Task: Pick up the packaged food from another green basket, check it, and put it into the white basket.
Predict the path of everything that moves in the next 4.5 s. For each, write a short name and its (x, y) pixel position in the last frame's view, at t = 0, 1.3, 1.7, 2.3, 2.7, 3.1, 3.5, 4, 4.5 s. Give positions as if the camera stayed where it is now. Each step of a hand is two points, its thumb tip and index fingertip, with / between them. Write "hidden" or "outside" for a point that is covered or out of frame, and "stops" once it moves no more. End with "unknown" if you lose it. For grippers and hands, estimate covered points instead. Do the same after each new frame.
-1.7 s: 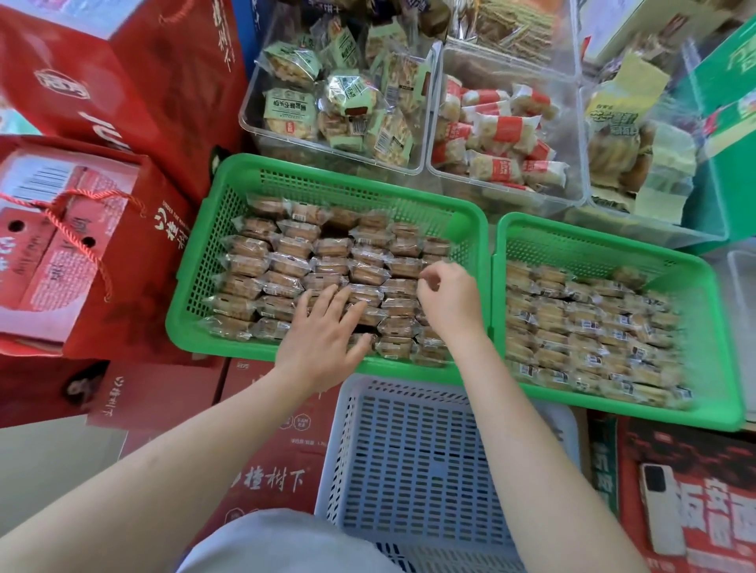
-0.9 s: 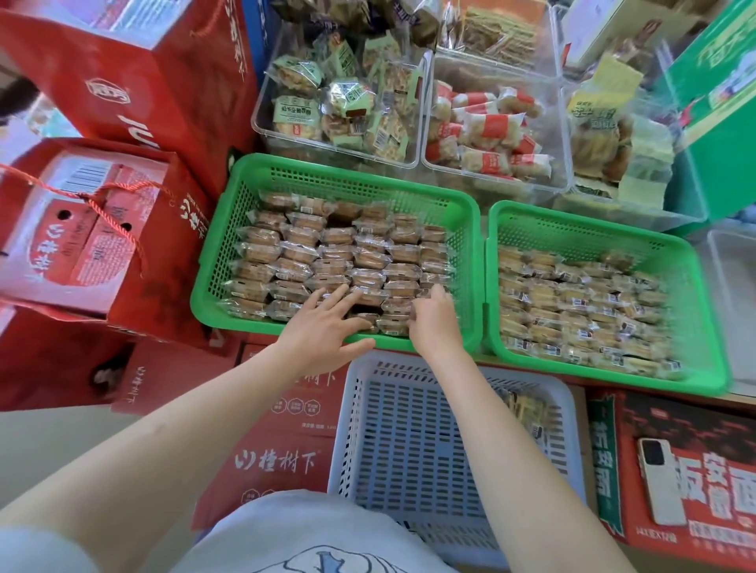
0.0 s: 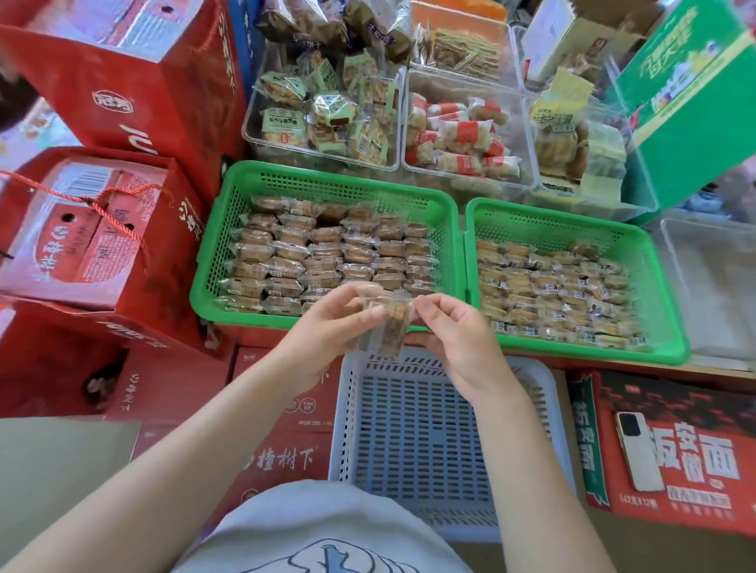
clear-wrapped brown biscuit packet: (387, 324) (383, 368) (392, 390) (380, 394) stops
left hand: (385, 311)/(385, 307) (367, 347)/(367, 348) (347, 364)/(353, 311) (363, 358)/(359, 304) (375, 332)/(376, 295) (373, 330)/(376, 293) (370, 330)/(377, 294) (369, 330)/(375, 296) (386, 294)/(380, 282)
right hand: (413, 300)/(403, 314) (391, 362)/(403, 353) (394, 400)/(396, 396) (395, 391)/(395, 391) (400, 289)/(398, 279) (401, 297)/(384, 275) (401, 297)/(390, 279) (385, 293)/(389, 277) (418, 302)/(425, 296)

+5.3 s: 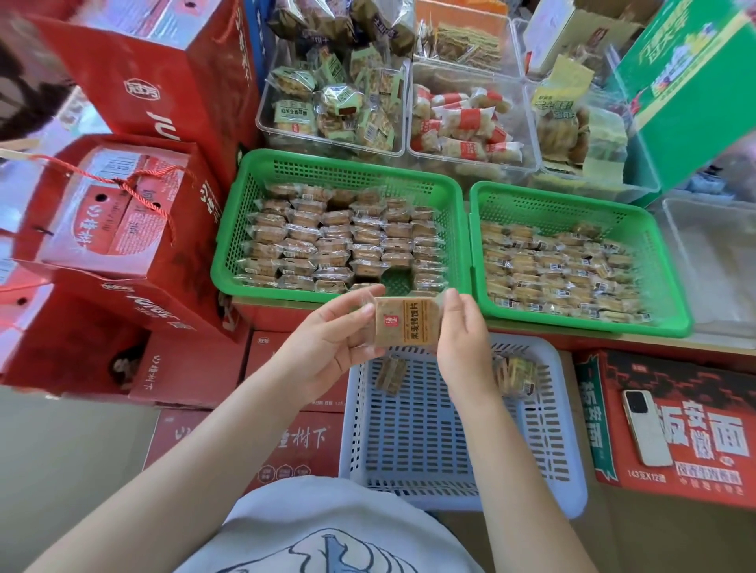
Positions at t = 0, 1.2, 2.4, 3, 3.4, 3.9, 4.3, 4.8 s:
clear-wrapped brown biscuit packet: (406, 321) (406, 307) (399, 261) hidden hidden hidden hidden hidden
left hand: (373, 308)/(388, 290) (376, 317)/(370, 311) (378, 275)/(375, 262) (374, 273)/(362, 281) (371, 275)/(353, 275) (379, 276)/(376, 269) (384, 276)/(378, 261) (402, 282)/(394, 266)
right hand: (452, 290)/(431, 312) (438, 304)/(434, 304) (409, 259)/(419, 262) (390, 248)/(398, 249) (386, 253)/(396, 256) (397, 256)/(402, 264) (395, 265)/(400, 263) (416, 257)/(409, 254)

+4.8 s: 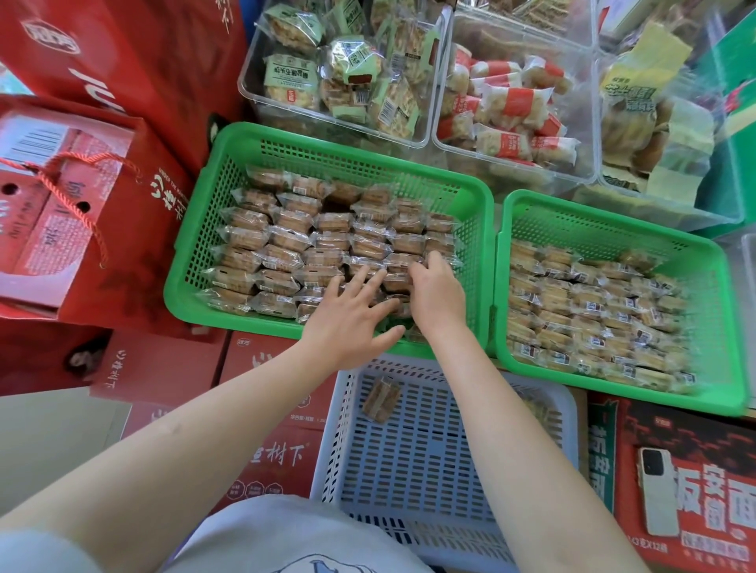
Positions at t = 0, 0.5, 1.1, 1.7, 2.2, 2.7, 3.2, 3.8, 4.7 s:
clear-wrapped brown biscuit packet: (398, 281) (396, 281) (424, 261) (411, 340) (392, 364) (399, 361) (407, 341) (401, 305) (393, 287)
left hand: (403, 322)/(398, 293) (402, 323)/(397, 293) (402, 324)/(399, 298) (375, 336)/(386, 323) (348, 373)/(376, 363) (349, 405)/(355, 353) (362, 353)/(360, 351) (373, 289)/(370, 298) (377, 303)/(375, 270)
right hand: (425, 284)/(418, 279) (423, 287)/(411, 274) (455, 253)/(455, 255) (454, 337)/(452, 346) (437, 374)/(427, 347) (449, 376)/(437, 384) (443, 357)/(430, 354) (419, 323)/(424, 307) (388, 283)/(408, 286)

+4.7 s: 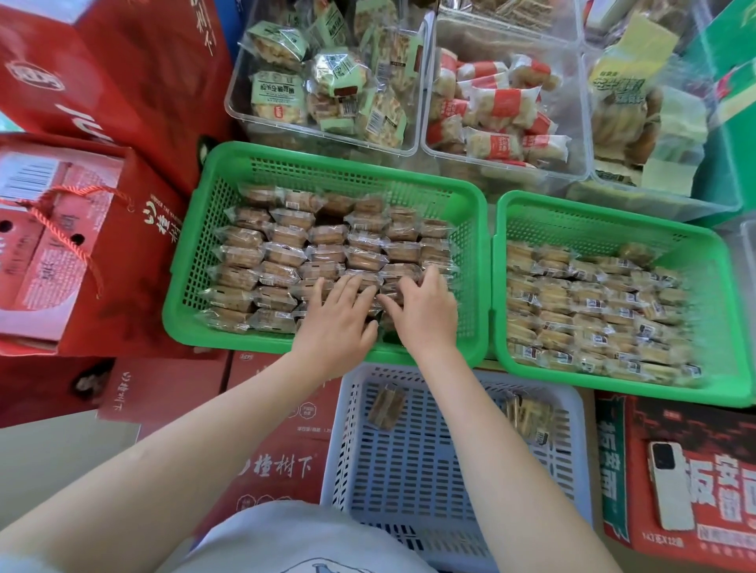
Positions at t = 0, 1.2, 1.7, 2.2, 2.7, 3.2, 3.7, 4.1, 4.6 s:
clear-wrapped brown biscuit packet: (400, 273) (435, 244) (392, 343) (389, 410) (365, 492) (349, 532) (404, 482) (414, 400) (411, 337)
left hand: (375, 314)/(371, 281) (386, 303)/(386, 276) (351, 329)/(368, 309) (335, 408)/(351, 374) (300, 463)/(313, 468) (276, 513)/(283, 541) (325, 536)/(328, 454) (362, 408)/(360, 407) (370, 319)/(382, 325)
right hand: (385, 293)/(405, 295) (480, 246)/(474, 253) (454, 348)/(450, 354) (451, 412)/(446, 428) (426, 503)/(411, 516) (444, 545)/(402, 526) (474, 478)/(447, 485) (480, 391)/(470, 395) (435, 350)/(446, 349)

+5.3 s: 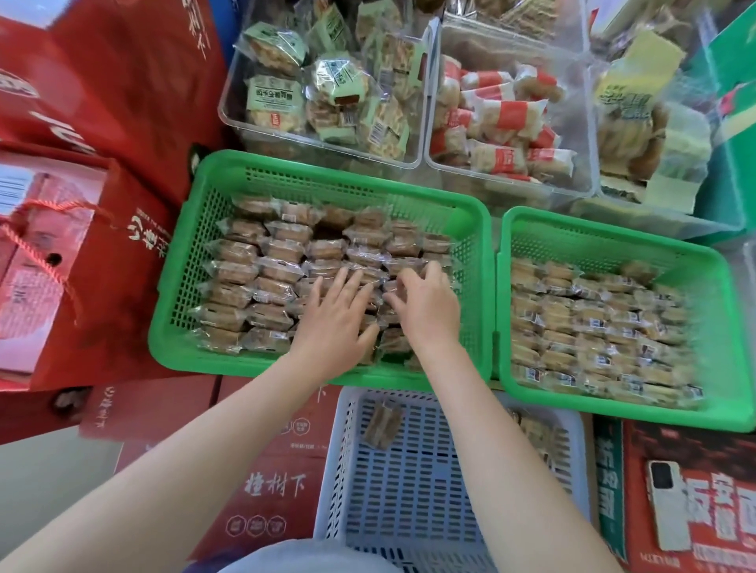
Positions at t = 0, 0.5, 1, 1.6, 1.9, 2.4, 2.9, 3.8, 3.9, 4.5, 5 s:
clear-wrapped brown biscuit packet: (403, 265) (398, 267) (405, 262) (438, 312) (423, 401) (391, 505) outside outside (356, 572) (371, 450) (425, 267)
left hand: (380, 317)/(369, 276) (393, 321)/(396, 283) (394, 322)/(394, 283) (389, 293)/(409, 298) (383, 389)/(398, 375) (334, 501)/(340, 462) (313, 570)/(335, 519) outside outside (323, 425)/(317, 449) (363, 328)/(355, 286)
right hand: (387, 289)/(404, 284) (428, 267)/(420, 260) (427, 257)/(419, 256) (483, 311)/(483, 313) (468, 376)/(458, 386) (460, 500)/(451, 502) outside (442, 536)/(429, 548) (450, 544)/(443, 542) (428, 456)/(436, 471) (445, 271)/(455, 277)

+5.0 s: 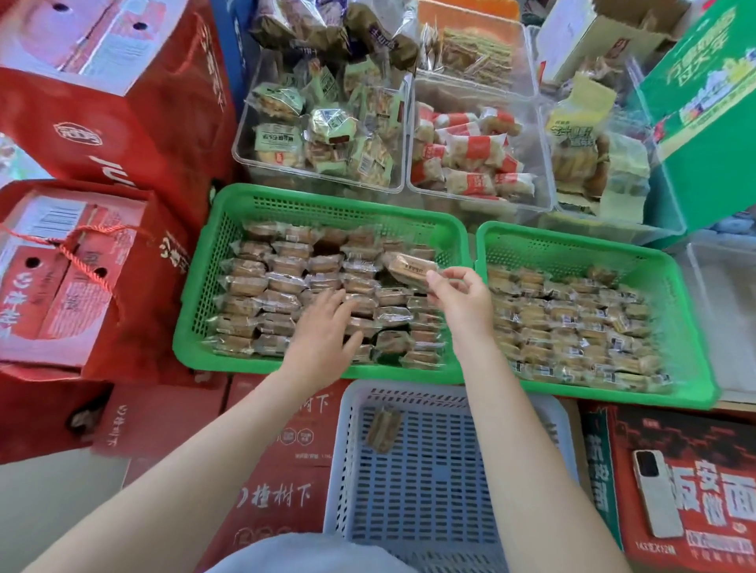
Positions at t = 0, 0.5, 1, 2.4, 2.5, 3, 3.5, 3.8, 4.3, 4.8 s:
clear-wrapped brown biscuit packet: (411, 269) (386, 265) (385, 271) (391, 278) stops
clear-wrapped brown biscuit packet: (396, 247) (396, 247) (396, 247) (396, 247) (396, 247) (388, 260) (390, 258) (407, 245) (416, 327) (412, 420)
left hand: (360, 328)/(352, 292) (374, 303)/(367, 266) (372, 301)/(366, 266) (391, 292)/(389, 269) (393, 291)/(390, 272) (388, 295)/(390, 278) (388, 298)/(390, 277) (390, 298)/(391, 276) (395, 311)/(403, 309) (367, 399)/(396, 375)
right hand: (428, 271)/(436, 277) (382, 266)/(395, 265) (379, 270)/(392, 269) (402, 267)/(404, 271) (409, 254)/(407, 253) (403, 254)/(397, 257) (418, 256)/(404, 246) (432, 229)/(425, 231) (449, 303)/(434, 326) (471, 389)/(448, 415)

